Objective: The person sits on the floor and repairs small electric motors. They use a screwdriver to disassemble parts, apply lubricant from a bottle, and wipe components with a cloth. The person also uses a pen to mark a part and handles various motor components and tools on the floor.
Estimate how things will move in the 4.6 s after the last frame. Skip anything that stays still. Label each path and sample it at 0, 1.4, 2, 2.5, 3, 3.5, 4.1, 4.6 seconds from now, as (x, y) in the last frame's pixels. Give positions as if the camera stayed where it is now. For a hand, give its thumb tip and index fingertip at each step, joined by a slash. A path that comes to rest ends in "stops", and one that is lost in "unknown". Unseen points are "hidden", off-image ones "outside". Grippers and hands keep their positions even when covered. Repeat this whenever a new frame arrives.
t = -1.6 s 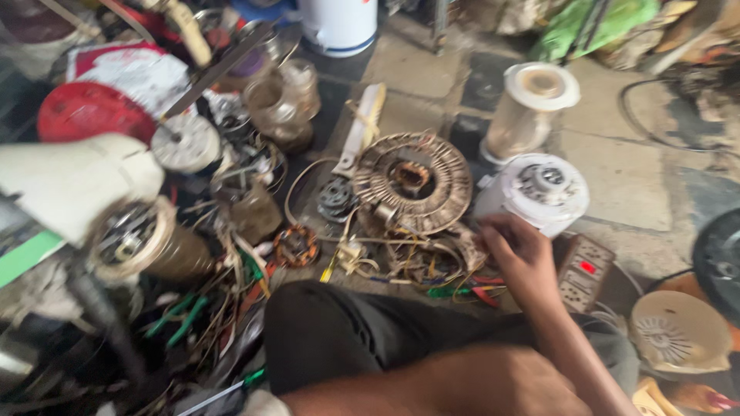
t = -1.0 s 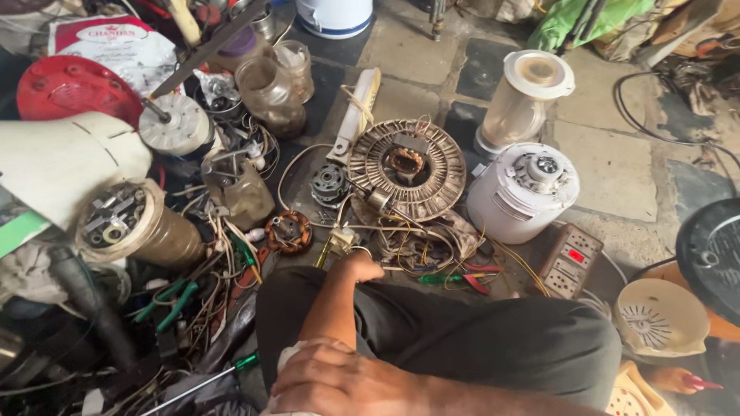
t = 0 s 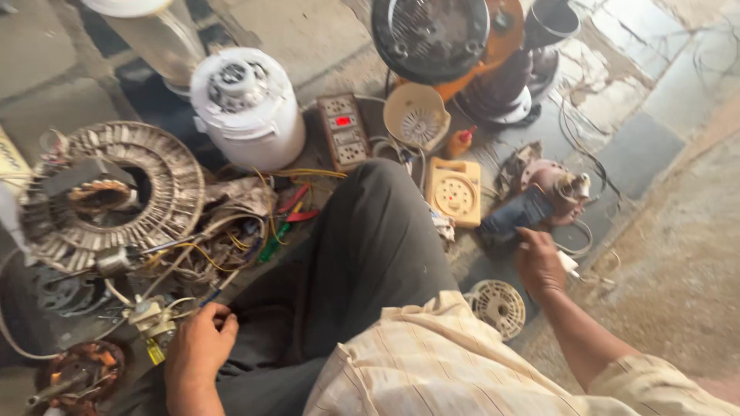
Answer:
left hand: (234, 318)/(226, 316) (179, 372)/(166, 367) (121, 413)/outside outside outside (83, 411)/outside (80, 352)/(36, 354) (76, 308)/outside
right hand: (523, 248)/(520, 231) (310, 197)/(312, 186) (248, 265)/(244, 256) (246, 260)/(244, 253) (243, 262)/(239, 255) (238, 267)/(232, 259) (239, 268)/(234, 259) (244, 267)/(238, 258)

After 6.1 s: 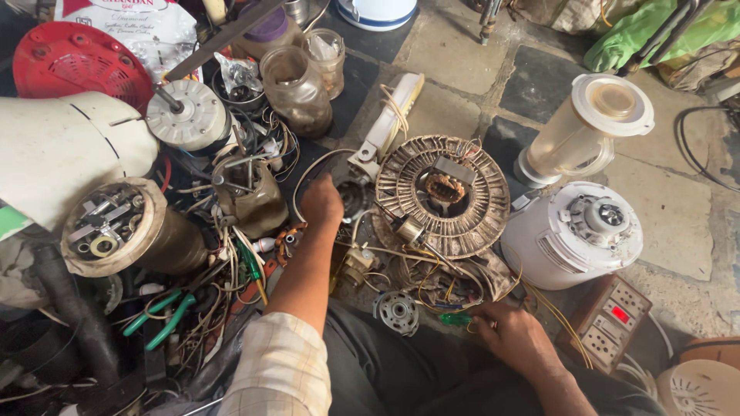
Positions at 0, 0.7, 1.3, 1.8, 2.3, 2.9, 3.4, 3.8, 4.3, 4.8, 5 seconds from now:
grey metal motor housing with pivot pin: (350, 201) (334, 236) (358, 268) (370, 277) (376, 281) (376, 278) (375, 278) (375, 278) (374, 280) (365, 273) (360, 285)
cream plastic fan arm with cord: (390, 122) (355, 160) (366, 177) (367, 187) (367, 181) (367, 178) (366, 178) (366, 178) (366, 180) stops
motor rotor with steel shaft: (409, 229) (409, 229) (409, 230) (474, 239) (477, 233) (487, 235) stops
left hand: (328, 189)/(327, 185) (319, 244)/(323, 229) (347, 276)/(347, 249) (359, 289)/(367, 258) (364, 255)/(370, 254) (358, 248)/(367, 248) (355, 249)/(366, 251) (355, 251)/(367, 252) (351, 246)/(368, 250) (352, 247)/(375, 252) (351, 251)/(374, 255)
right hand: (478, 324)/(474, 310) (478, 308)/(484, 292) (402, 248)/(416, 215) (482, 259)/(476, 226) (487, 261)/(494, 221) (453, 314)/(452, 294) (440, 322)/(436, 303) (440, 309)/(435, 291) (375, 317)/(383, 297) (361, 315)/(331, 278) (361, 345)/(340, 314)

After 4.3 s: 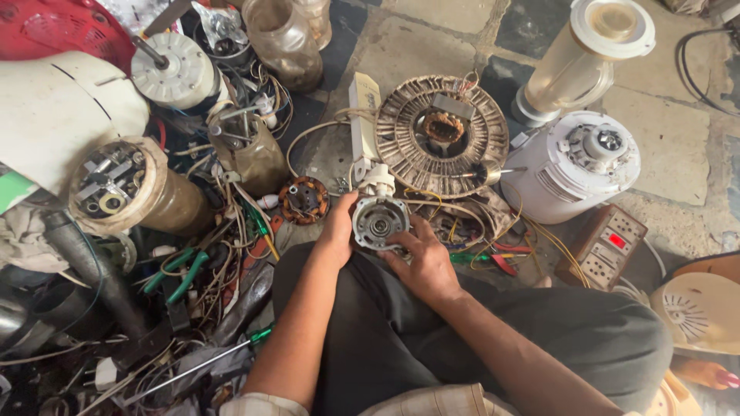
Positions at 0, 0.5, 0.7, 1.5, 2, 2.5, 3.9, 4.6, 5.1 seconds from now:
grey metal motor housing with pivot pin: (380, 223) (371, 214) (367, 224) (371, 226) (352, 221) (367, 227) (328, 237) stops
cream plastic fan arm with cord: (367, 127) (365, 129) (363, 128) (373, 128) (368, 131) (364, 135) (358, 137) stops
green-handled screwdriver with yellow sleeve: (476, 257) (476, 257) (476, 257) (476, 257) (476, 257) (458, 253) (427, 175) (423, 170) (413, 167)
left hand: (356, 192)/(372, 197) (356, 189)/(380, 195) (356, 194)/(379, 198) (362, 193)/(378, 195) (342, 183)/(369, 193) (359, 185)/(377, 189) (314, 194)/(361, 202) (321, 198)/(361, 207) (318, 193)/(361, 209)
right hand: (383, 255)/(390, 236) (370, 252)/(338, 217) (371, 277)/(350, 247) (459, 280)/(451, 267) (467, 265)/(462, 258) (450, 260)/(450, 242) (449, 177)/(452, 170) (434, 180)/(436, 170) (434, 185)/(437, 164)

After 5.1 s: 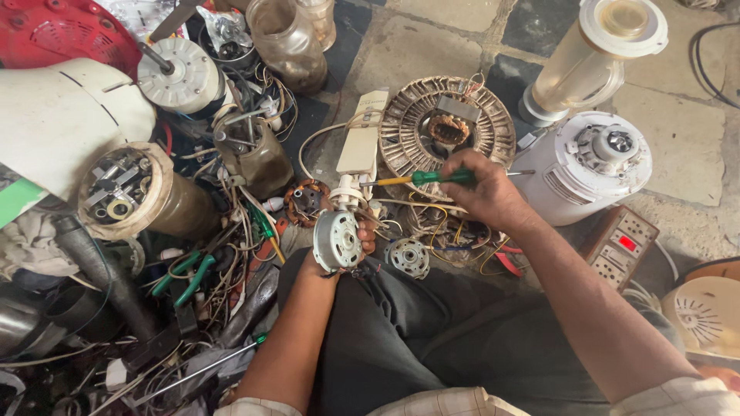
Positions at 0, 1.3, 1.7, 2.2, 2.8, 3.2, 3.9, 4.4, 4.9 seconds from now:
grey metal motor housing with pivot pin: (338, 242) (339, 246) (355, 234) (379, 239) (458, 276) (474, 279) (481, 279) (477, 277) (477, 274)
cream plastic fan arm with cord: (362, 143) (359, 141) (361, 134) (358, 132) (361, 128) (360, 126) (357, 124) stops
green-handled screwdriver with yellow sleeve: (421, 178) (407, 179) (407, 221) (399, 251) (502, 288) (519, 291) (525, 294) (519, 290) (517, 287)
left hand: (322, 196)/(366, 212) (317, 195)/(360, 212) (327, 189)/(368, 203) (346, 177)/(379, 183) (347, 175)/(382, 192) (369, 190)/(380, 194) (372, 200)/(365, 187) (378, 198)/(354, 184) (376, 201)/(354, 185)
right hand: (441, 189)/(444, 168) (408, 188)/(415, 176) (382, 243)/(397, 201) (385, 254)/(398, 213) (470, 285)/(472, 256) (488, 285)/(486, 256) (495, 286)/(495, 255) (489, 285)/(491, 255) (489, 283)/(492, 253)

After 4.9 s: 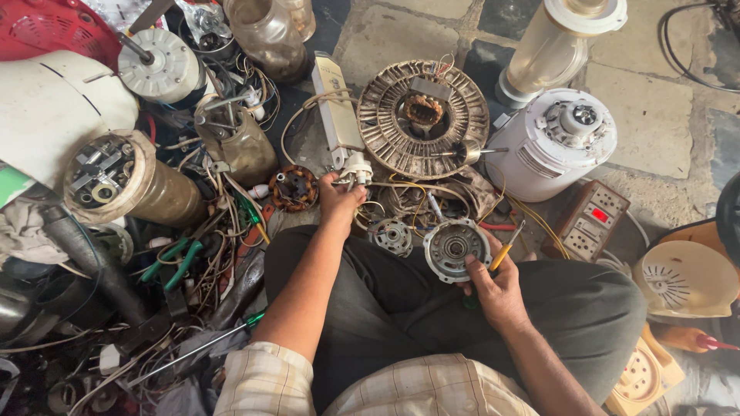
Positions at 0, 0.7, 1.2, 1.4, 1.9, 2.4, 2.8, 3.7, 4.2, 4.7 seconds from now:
grey metal motor housing with pivot pin: (457, 250) (456, 252) (435, 256) (419, 260) (394, 224) (409, 236) (411, 256) (401, 233) (407, 239) (395, 235)
green-handled screwdriver with yellow sleeve: (496, 261) (493, 261) (475, 264) (457, 257) (431, 290) stops
dirty beige cloth rag: (478, 191) (478, 191) (478, 191) (478, 191) (478, 187) (445, 248) (429, 263) (426, 237) (408, 242) (421, 224)
left hand: (362, 188)/(340, 174) (366, 189)/(339, 170) (401, 233)/(429, 234) (391, 239)/(422, 235) (366, 199)/(399, 192) (390, 211)/(422, 216) (408, 235)/(435, 246) (395, 221)/(402, 209) (398, 214)/(418, 219) (378, 207)/(401, 208)
right hand: (467, 256)/(470, 229) (467, 257)/(468, 228) (450, 266)/(449, 245) (460, 262)/(462, 255) (485, 205)/(493, 186) (473, 261)/(472, 264) (436, 309)/(411, 263) (436, 251)/(431, 249) (419, 277)/(406, 252) (445, 256)/(444, 240)

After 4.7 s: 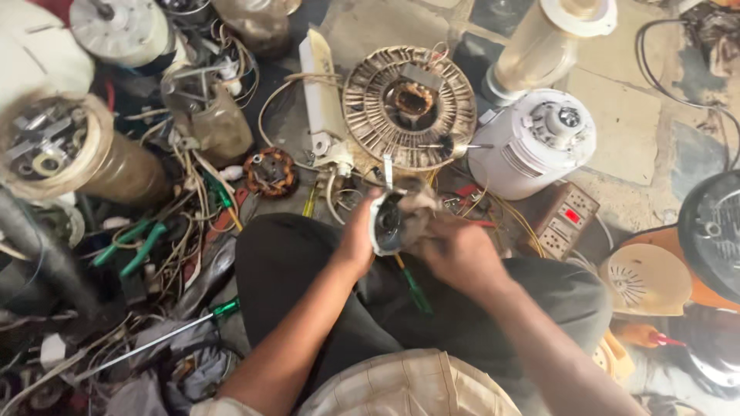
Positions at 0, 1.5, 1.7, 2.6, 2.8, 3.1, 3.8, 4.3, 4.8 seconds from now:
grey metal motor housing with pivot pin: (387, 223) (382, 203) (389, 207) (387, 214) (382, 213) (376, 212) (378, 215) (389, 208) (387, 208)
dirty beige cloth rag: (416, 214) (478, 215) stops
left hand: (373, 194)/(396, 197) (350, 176)/(381, 174) (363, 177)/(383, 176) (355, 182)/(403, 184) (348, 182)/(400, 184) (342, 184)/(391, 184) (344, 194)/(376, 192) (361, 190)/(386, 189) (360, 190)/(380, 183)
right hand: (438, 247)/(437, 231) (497, 253)/(487, 216) (460, 251)/(449, 219) (438, 264)/(434, 220) (451, 271)/(445, 234) (435, 289)/(427, 262) (430, 293)/(421, 271) (428, 288)/(421, 266) (480, 288)/(473, 268)

